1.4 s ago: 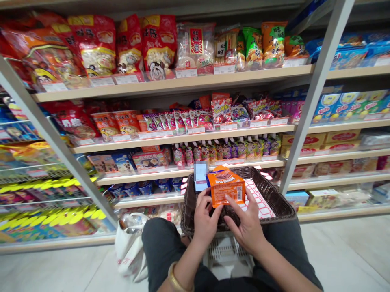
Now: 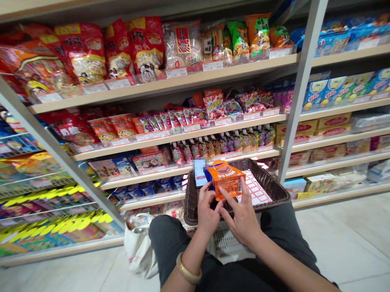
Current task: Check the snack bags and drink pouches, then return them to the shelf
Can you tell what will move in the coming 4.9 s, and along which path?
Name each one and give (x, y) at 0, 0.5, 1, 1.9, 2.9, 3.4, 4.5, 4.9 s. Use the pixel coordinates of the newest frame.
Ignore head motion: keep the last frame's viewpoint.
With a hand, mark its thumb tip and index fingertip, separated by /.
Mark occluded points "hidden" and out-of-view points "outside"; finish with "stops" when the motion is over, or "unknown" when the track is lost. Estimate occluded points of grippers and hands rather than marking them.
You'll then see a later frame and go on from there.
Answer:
left hand: (220, 199)/(219, 198) (220, 198)/(219, 197) (218, 198)/(218, 199) (210, 195)/(213, 190) (216, 198)/(217, 199) (216, 198)/(217, 200) (213, 194)/(215, 197) (212, 193)/(213, 196)
right hand: (222, 206)/(219, 189) (229, 203)/(228, 189) (246, 184)/(243, 184) (237, 200)/(240, 196) (235, 204)/(236, 184) (233, 204)/(233, 184) (235, 197)/(233, 181) (274, 162)/(271, 162)

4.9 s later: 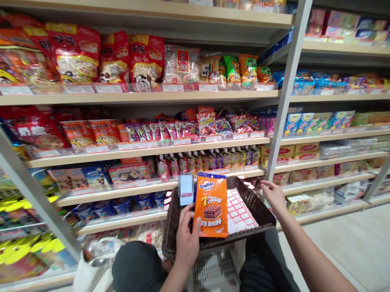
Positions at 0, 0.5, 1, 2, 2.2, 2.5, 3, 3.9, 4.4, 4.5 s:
right hand: (261, 183)/(258, 183) (252, 183)/(253, 184) (247, 178)/(250, 180) (230, 180)/(236, 183) (230, 180)/(236, 180) (230, 180)/(232, 182) (229, 178)/(229, 183) (230, 193)/(227, 181) stops

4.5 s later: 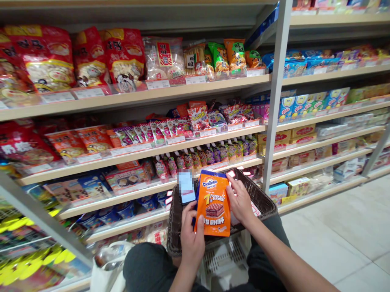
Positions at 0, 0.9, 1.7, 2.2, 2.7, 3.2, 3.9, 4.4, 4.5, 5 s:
orange Ovaltine wafer box: (214, 204) (213, 202) (232, 177) (234, 180) (234, 184) stops
left hand: (200, 216)/(202, 219) (199, 213)/(200, 216) (230, 188)/(226, 185) (235, 189)/(229, 186) (236, 192)/(230, 189) (232, 196)/(230, 188) (236, 197)/(232, 186) (236, 199)/(233, 189) unknown
right hand: (228, 186)/(225, 175) (229, 189)/(225, 179) (244, 183)/(238, 175) (244, 186)/(239, 180) (244, 189)/(239, 183) stops

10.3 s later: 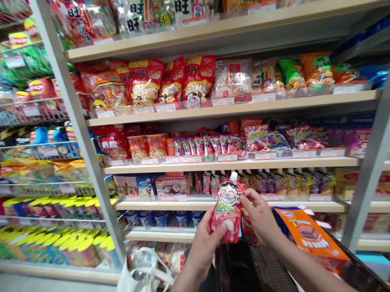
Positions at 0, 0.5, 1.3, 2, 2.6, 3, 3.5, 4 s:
red spouted drink pouch with cartoon face: (227, 211) (255, 252) (249, 245) (249, 238) (234, 239) (239, 245) (239, 250) (241, 250)
left hand: (225, 221)/(218, 204) (258, 277)/(238, 241) (246, 264)/(232, 239) (248, 274)/(241, 245) (242, 265)/(229, 239) (246, 271)/(233, 245) (247, 278)/(236, 248) (249, 284)/(236, 248)
right hand: (237, 195)/(240, 201) (256, 241)/(248, 232) (246, 255)/(242, 249) (251, 254)/(249, 239) (254, 282)/(240, 263) (259, 287)/(247, 274) (256, 288)/(243, 272) (255, 290)/(242, 272)

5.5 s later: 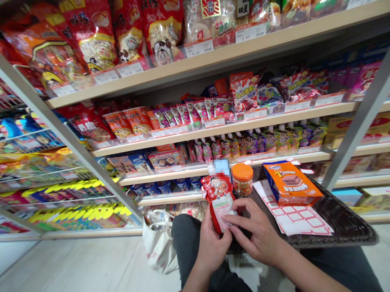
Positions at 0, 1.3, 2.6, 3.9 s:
red spouted drink pouch with cartoon face: (221, 202) (224, 156) (228, 174) (236, 186)
left hand: (232, 226)/(223, 202) (238, 170)/(230, 159) (237, 192)/(232, 178) (241, 190)/(238, 183)
right hand: (234, 227)/(223, 218) (236, 165)/(230, 159) (231, 169)/(227, 160) (234, 170)/(231, 166)

